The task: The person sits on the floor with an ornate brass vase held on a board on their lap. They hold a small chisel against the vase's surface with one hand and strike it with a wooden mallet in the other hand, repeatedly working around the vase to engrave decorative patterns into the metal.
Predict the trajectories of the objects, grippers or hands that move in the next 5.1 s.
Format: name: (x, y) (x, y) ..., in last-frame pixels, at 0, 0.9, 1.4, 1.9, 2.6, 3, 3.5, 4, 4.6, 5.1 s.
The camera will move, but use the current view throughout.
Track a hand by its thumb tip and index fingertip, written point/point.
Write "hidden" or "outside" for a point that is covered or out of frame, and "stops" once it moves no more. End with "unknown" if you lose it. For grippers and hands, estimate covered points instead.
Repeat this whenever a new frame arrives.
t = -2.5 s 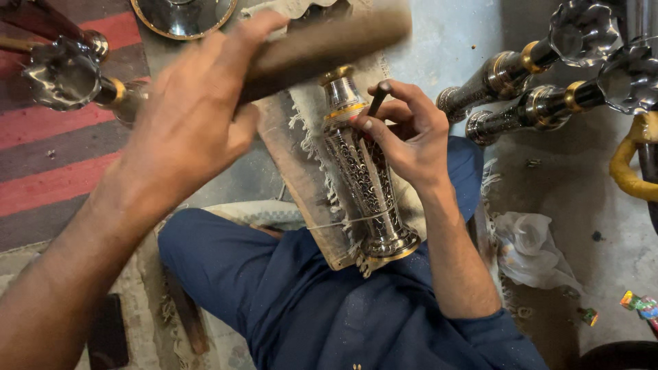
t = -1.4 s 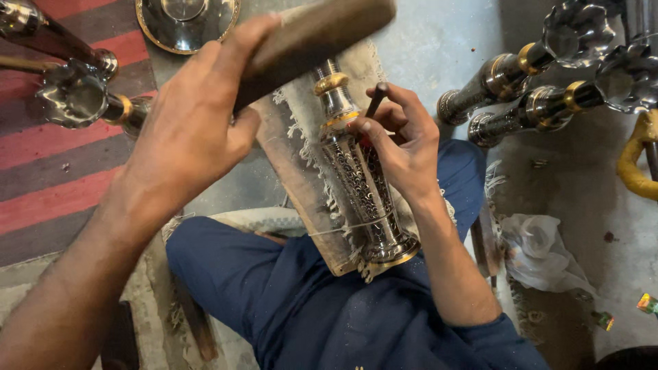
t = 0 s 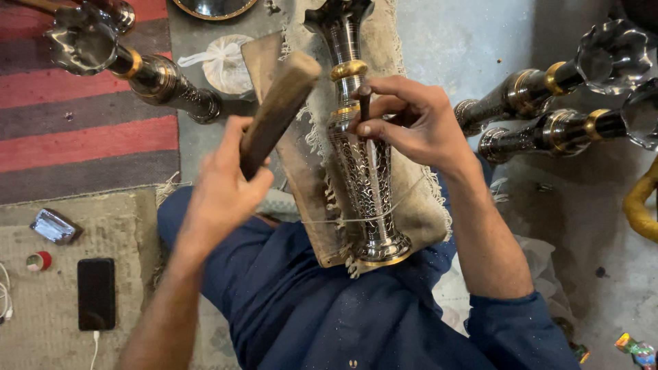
wooden mallet stick: (267, 132) (258, 104) (257, 106) (262, 93) (261, 81) (257, 107) (258, 163) (239, 125) (257, 120) (238, 108)
small metal chisel: (365, 111) (363, 109) (365, 109) (365, 105) (372, 99) (356, 107) (358, 103) (363, 103) (365, 104) (368, 104)
left hand: (264, 167)/(256, 126) (242, 129)/(261, 60) (251, 128)/(259, 58) (246, 110)/(260, 42) (259, 111)/(258, 32) (252, 121)/(257, 60) (296, 176)/(273, 141) (262, 150)/(238, 102) (255, 137)/(263, 72) (257, 125)/(260, 62)

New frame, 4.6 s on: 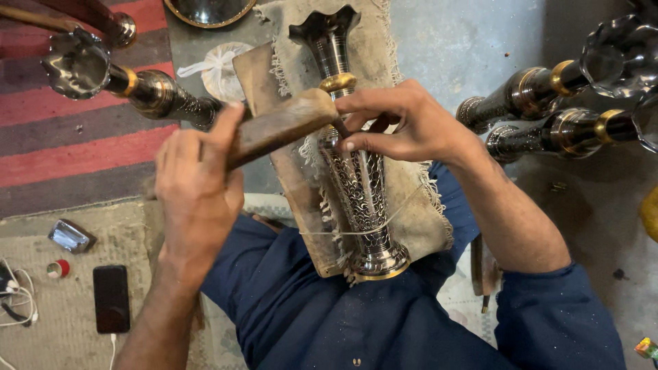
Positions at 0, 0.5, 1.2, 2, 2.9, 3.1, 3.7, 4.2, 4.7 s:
wooden mallet stick: (242, 144) (219, 135) (239, 135) (240, 138) (262, 233) (256, 245) (256, 245) (249, 249) (247, 202)
small metal chisel: (342, 132) (346, 131) (345, 131) (338, 132) (428, 89) (436, 113) (457, 178) (373, 151) (339, 153)
left hand: (234, 168)/(232, 109) (233, 158)/(225, 103) (231, 148)/(225, 90) (229, 159)/(228, 102) (272, 240)/(261, 200) (345, 266)/(346, 258) (385, 292)/(393, 287) (266, 251)/(253, 226) (232, 238)/(221, 207)
right hand: (349, 144)/(332, 105) (354, 144)/(334, 109) (353, 144)/(333, 111) (343, 141)/(330, 108) (395, 80)/(411, 66) (336, 165)/(348, 129) (450, 179)/(451, 167) (358, 159)/(377, 134) (333, 160)/(352, 128)

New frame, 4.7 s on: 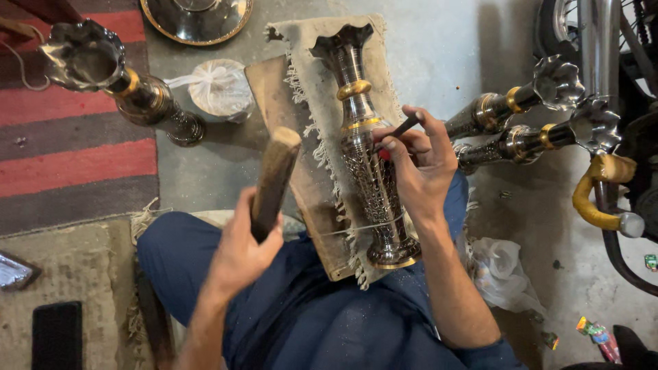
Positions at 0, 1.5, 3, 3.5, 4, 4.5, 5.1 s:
wooden mallet stick: (268, 200) (331, 91) (343, 71) (273, 91) (293, 133) (321, 107) (315, 110)
small metal chisel: (397, 132) (397, 132) (408, 124) (426, 120) (386, 139) stops
left hand: (279, 223)/(268, 193) (300, 106)/(340, 59) (312, 92)/(372, 26) (276, 105)/(324, 53) (269, 169)/(283, 103) (270, 133)/(310, 76) (272, 125)/(299, 81)
right hand: (390, 139)/(411, 108) (383, 138)/(409, 118) (395, 132)/(417, 109) (414, 128)/(432, 108) (376, 146)/(395, 124) (372, 147)/(397, 126) (368, 146)/(388, 131)

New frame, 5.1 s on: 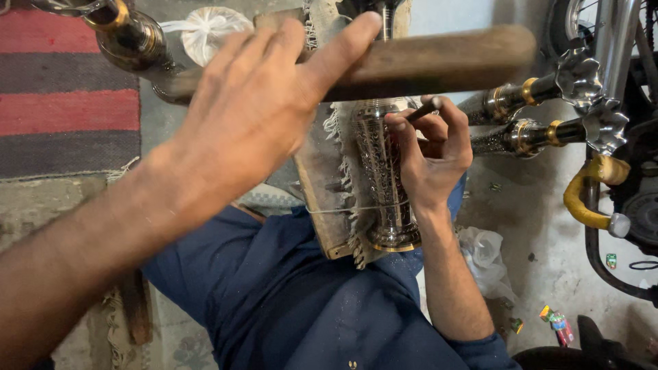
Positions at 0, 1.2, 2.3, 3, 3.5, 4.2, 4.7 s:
wooden mallet stick: (350, 70) (345, 51) (411, 25) (286, 114) (256, 107) (299, 96) (259, 98)
small metal chisel: (416, 114) (417, 112) (426, 105) (403, 119) (396, 124) stops
left hand: (313, 77)/(362, 22) (295, 59)/(359, 14) (336, 66)/outside (273, 151)/(283, 81) (272, 103)/(314, 55) (265, 111)/(297, 59) (261, 100)/(304, 51)
right hand: (401, 119)/(427, 104) (405, 121)/(428, 92) (413, 115)/(437, 89) (393, 126)/(414, 105) (387, 127)/(410, 109) (382, 127)/(403, 105) (386, 129)/(404, 107)

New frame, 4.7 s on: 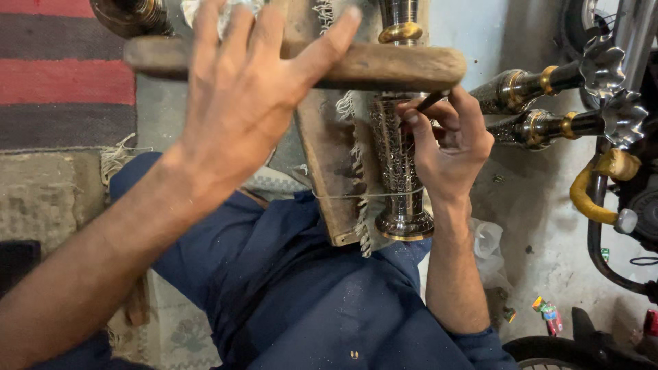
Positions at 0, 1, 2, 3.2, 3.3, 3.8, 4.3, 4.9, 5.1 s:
wooden mallet stick: (296, 64) (383, 38) (294, 222) (331, 170) (340, 159) (414, 73) (452, 50) (439, 39) (442, 34)
small metal chisel: (428, 103) (438, 97) (498, 93) (486, 69) (489, 69) (487, 64) (485, 64) (494, 65) (491, 65)
left hand: (287, 70)/(346, 11) (319, 39)/outside (408, 253)/(447, 234) (341, 208)/(322, 181) (350, 200)/(334, 169) (378, 122)/(384, 61) (395, 82)/outside (382, 73)/outside (385, 56)/outside
right hand: (414, 110)/(437, 87) (423, 107)/(446, 83) (492, 97)/(509, 66) (482, 86)/(486, 48) (482, 86)/(488, 49) (482, 84)/(487, 40) (481, 86)/(490, 37) (490, 85)/(490, 40) (490, 83)/(489, 37)

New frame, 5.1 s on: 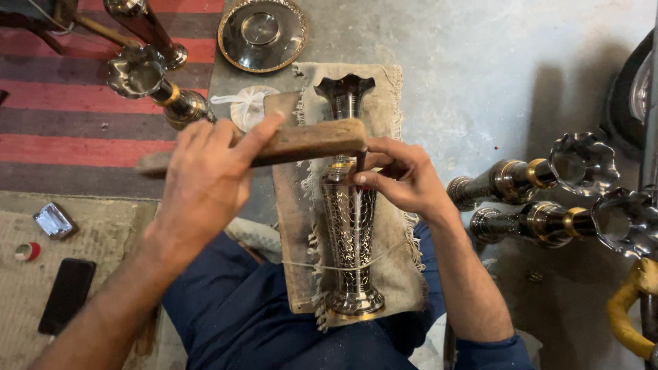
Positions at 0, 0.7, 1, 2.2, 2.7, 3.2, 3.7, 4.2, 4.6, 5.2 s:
wooden mallet stick: (252, 149) (269, 126) (274, 123) (271, 176) (246, 159) (261, 144) (251, 150) (263, 128) (279, 126) (250, 149)
small metal chisel: (360, 164) (360, 165) (363, 158) (354, 166) (352, 168) (352, 169) (353, 169) (355, 168) (362, 161) (389, 148)
left hand: (242, 158)/(278, 110) (260, 164)/(267, 95) (264, 166)/(266, 91) (270, 210)/(267, 175) (238, 177)/(270, 124) (251, 180)/(256, 112) (243, 165)/(275, 113) (258, 166)/(264, 98) (260, 161)/(280, 100) (233, 179)/(241, 128)
right hand: (360, 178)/(355, 143) (364, 177)/(356, 145) (362, 172)/(359, 140) (353, 180)/(353, 149) (352, 184)/(355, 147) (350, 185)/(353, 146) (353, 184)/(351, 151) (355, 182)/(350, 151) (359, 175)/(362, 142) (378, 162)/(383, 134)

